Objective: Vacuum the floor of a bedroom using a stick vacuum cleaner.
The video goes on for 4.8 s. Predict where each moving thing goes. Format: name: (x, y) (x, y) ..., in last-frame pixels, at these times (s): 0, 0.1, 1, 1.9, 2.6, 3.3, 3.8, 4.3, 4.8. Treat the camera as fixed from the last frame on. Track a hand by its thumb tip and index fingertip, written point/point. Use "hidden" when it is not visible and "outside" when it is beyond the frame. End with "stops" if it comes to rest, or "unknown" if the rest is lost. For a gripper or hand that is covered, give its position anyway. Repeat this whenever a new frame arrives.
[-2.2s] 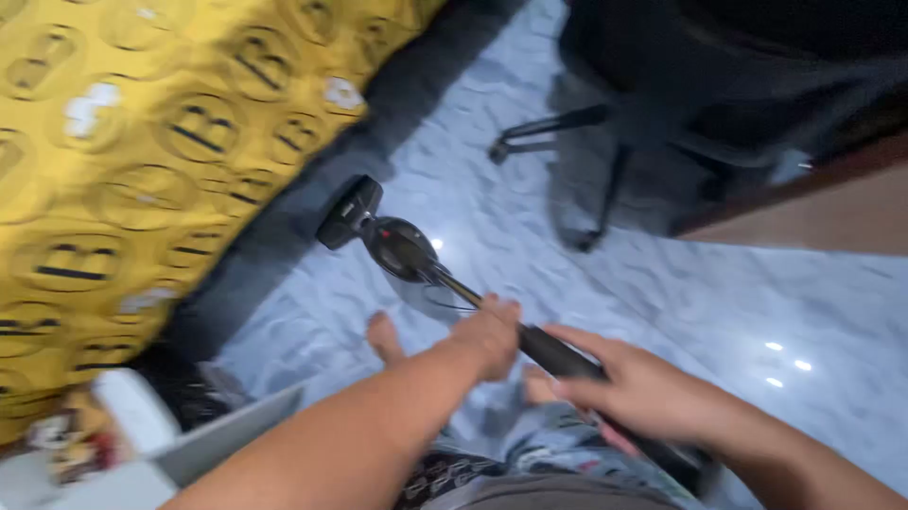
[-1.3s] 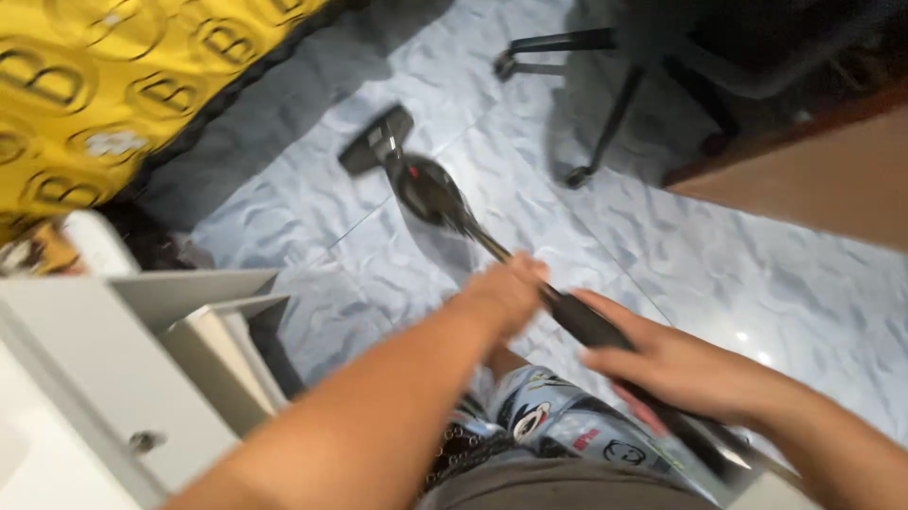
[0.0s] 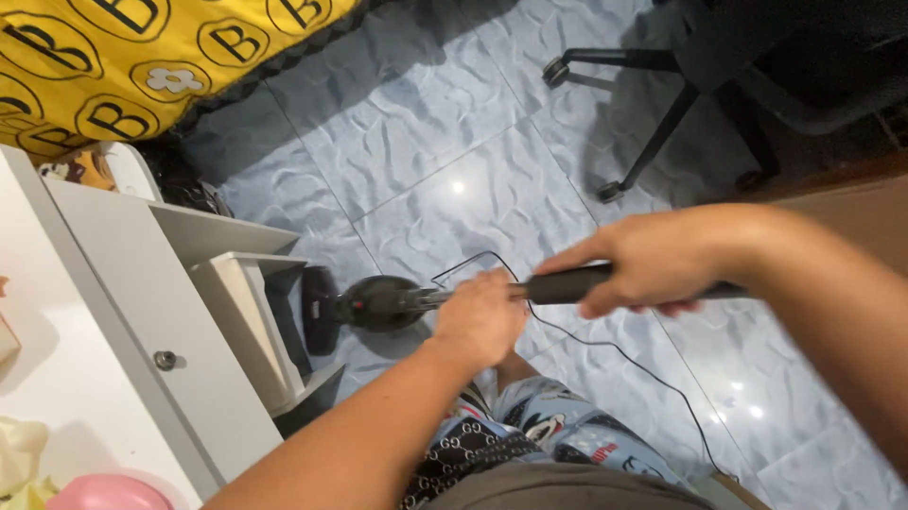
black stick vacuum cleaner: (443, 299) (415, 303) (655, 257) (674, 242) outside outside outside outside outside
brown wooden door: (851, 227) (851, 227) (851, 227) (851, 227) (851, 227) outside outside outside outside
left hand: (523, 303)/(504, 286) (483, 306)/(473, 293) (678, 331)/(674, 307) (653, 291)/(700, 245) outside/(887, 268) outside outside outside outside
right hand: (583, 323)/(539, 275) (539, 325)/(493, 283) (755, 406)/(752, 365) (763, 361)/(744, 317) outside unknown

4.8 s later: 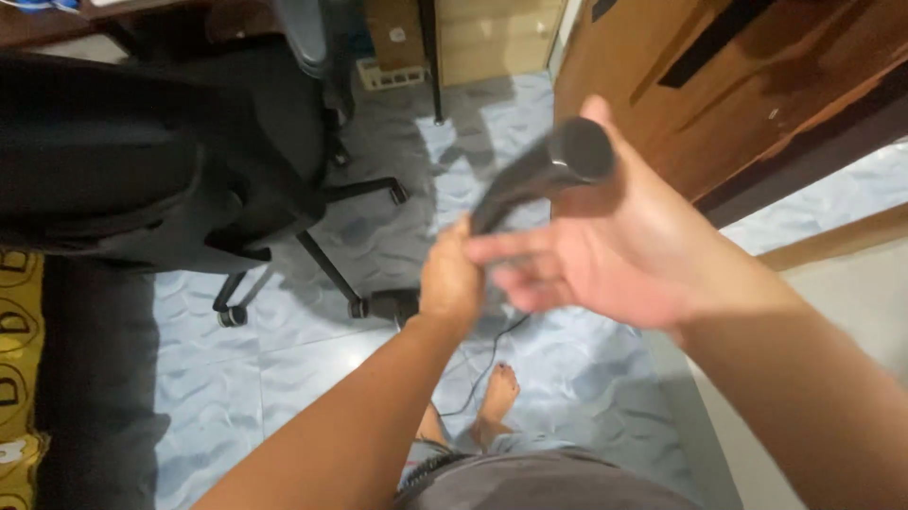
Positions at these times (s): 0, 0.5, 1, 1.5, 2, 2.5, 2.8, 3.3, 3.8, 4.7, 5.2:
black stick vacuum cleaner: (480, 227) (536, 221) (664, 228) (631, 141) (605, 63) (582, 99) (522, 72) (433, 51) (405, 54) (482, 85) (610, 124)
left hand: (475, 249)/(476, 220) (521, 242)/(523, 214) (638, 247)/(654, 232) (618, 171)/(624, 172) (594, 114)/(602, 111) (593, 153)/(598, 140) (539, 124)/(545, 112) (449, 93)/(455, 90) (417, 105)/(421, 92) (496, 117)/(498, 117) (645, 162)/(636, 147)
right hand: (606, 108)/(494, 201) (590, 201)/(560, 181) (747, 260)/(713, 217) (672, 165)/(675, 154) (634, 79)/(642, 79) (656, 131)/(640, 106) (593, 97)/(576, 81) (478, 67)/(470, 48) (438, 73)/(438, 53) (557, 96)/(538, 63) (778, 137)/(727, 106)

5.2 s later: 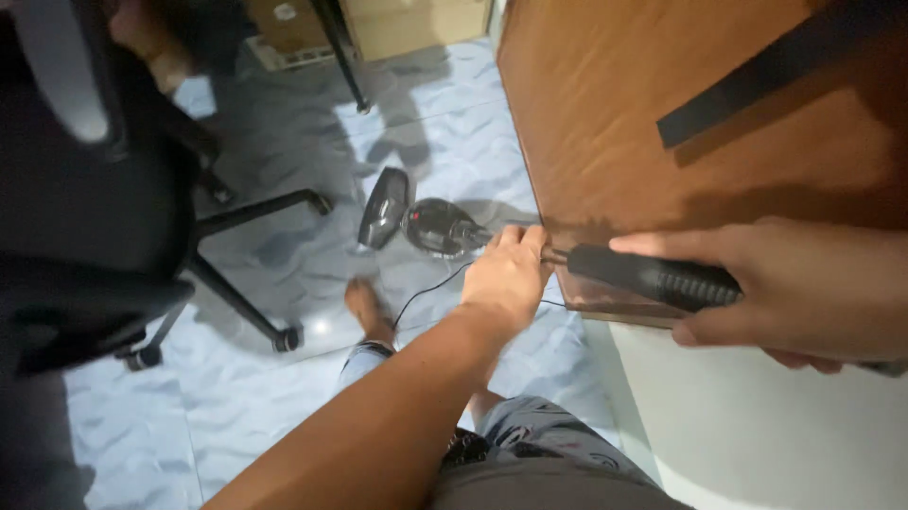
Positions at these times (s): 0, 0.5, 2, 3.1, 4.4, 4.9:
black stick vacuum cleaner: (497, 242) (351, 318) outside outside outside outside
left hand: (548, 273)/(539, 248) (402, 318)/(394, 294) outside outside outside outside
right hand: (680, 342)/(632, 250) (461, 393)/(432, 314) outside outside outside outside

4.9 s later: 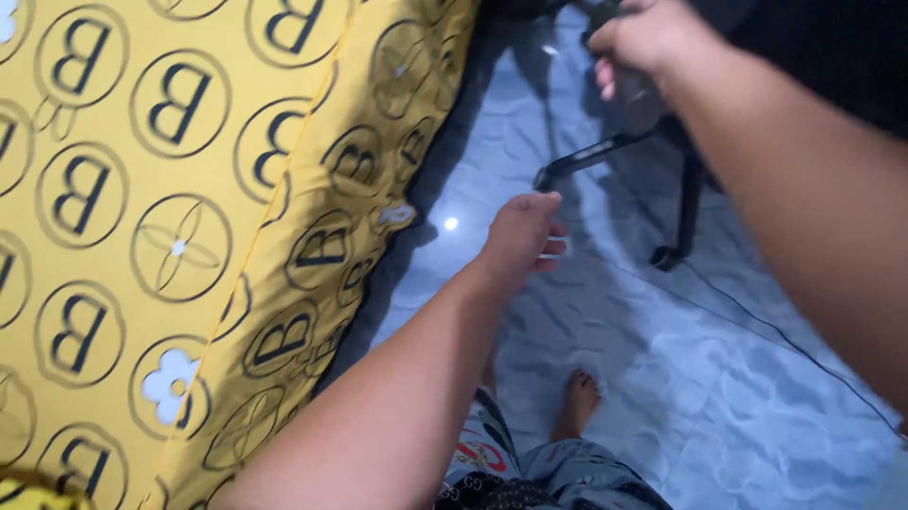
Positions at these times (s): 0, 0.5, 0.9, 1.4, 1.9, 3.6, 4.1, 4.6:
black stick vacuum cleaner: (603, 21) (603, 167) (575, 448) outside outside outside outside outside
left hand: (557, 197)/(556, 204) (587, 250)/(577, 191) (599, 439)/(587, 413) outside outside outside outside outside
right hand: (592, 46)/(607, 26) (645, 256)/(657, 181) outside/(704, 499) outside outside unknown

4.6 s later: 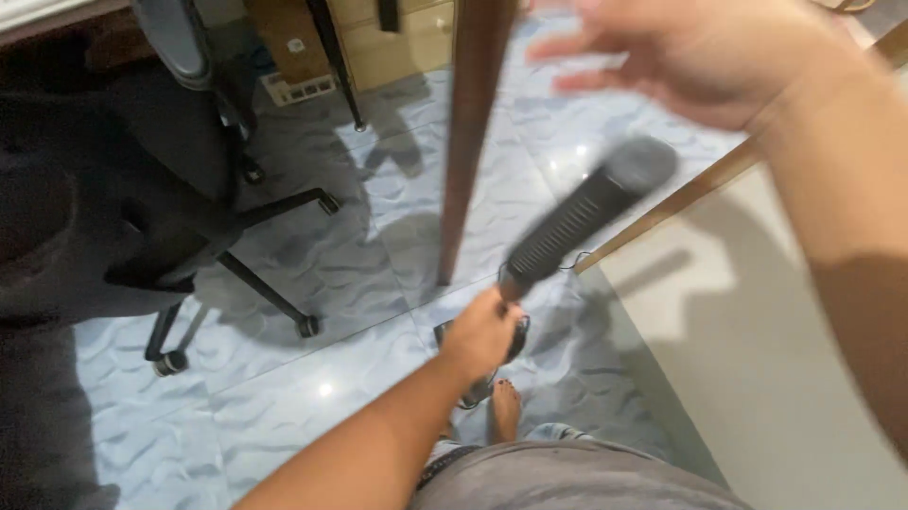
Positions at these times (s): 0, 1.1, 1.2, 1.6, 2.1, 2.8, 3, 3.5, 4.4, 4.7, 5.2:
black stick vacuum cleaner: (511, 290) (567, 67) (560, 45) (534, 4) (511, 61) (577, 8) (586, 34) (679, 147) outside outside outside
brown wooden door: (475, 120) outside stops
left hand: (526, 311)/(520, 302) (523, 121)/(511, 121) (520, 108)/(506, 113) (519, 70)/(510, 78) (513, 78)/(495, 85) outside (578, 6)/(568, 16) (631, 136)/(621, 143) outside outside outside
right hand: (565, 19)/(533, 16) outside outside outside outside outside outside (679, 28)/(648, 90) outside outside outside

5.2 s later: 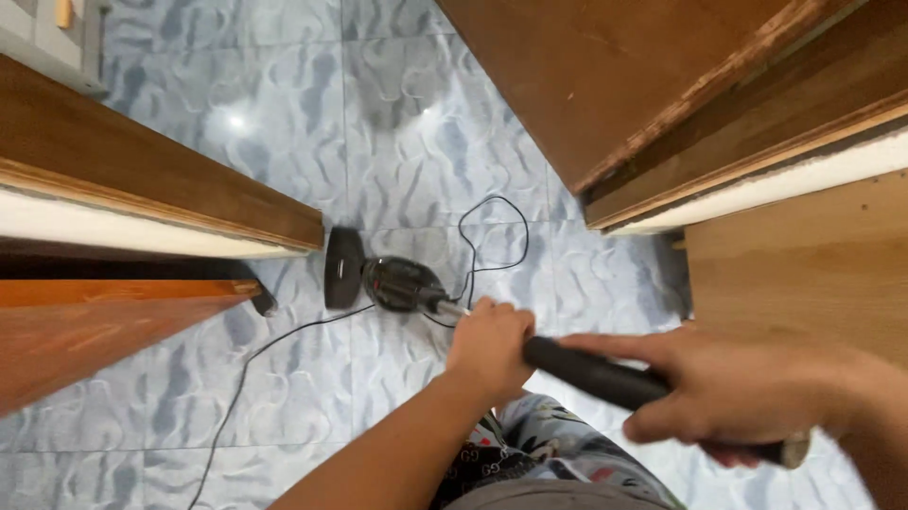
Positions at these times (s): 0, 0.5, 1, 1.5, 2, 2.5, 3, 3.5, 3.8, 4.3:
black stick vacuum cleaner: (461, 312) (432, 364) (427, 401) (382, 493) outside outside outside outside outside outside
left hand: (528, 349)/(525, 339) (478, 381)/(476, 360) (474, 401)/(477, 387) outside/(457, 484) outside outside outside outside outside outside
right hand: (632, 432)/(578, 341) (546, 479)/(493, 380) outside/(480, 423) outside outside outside outside outside outside outside

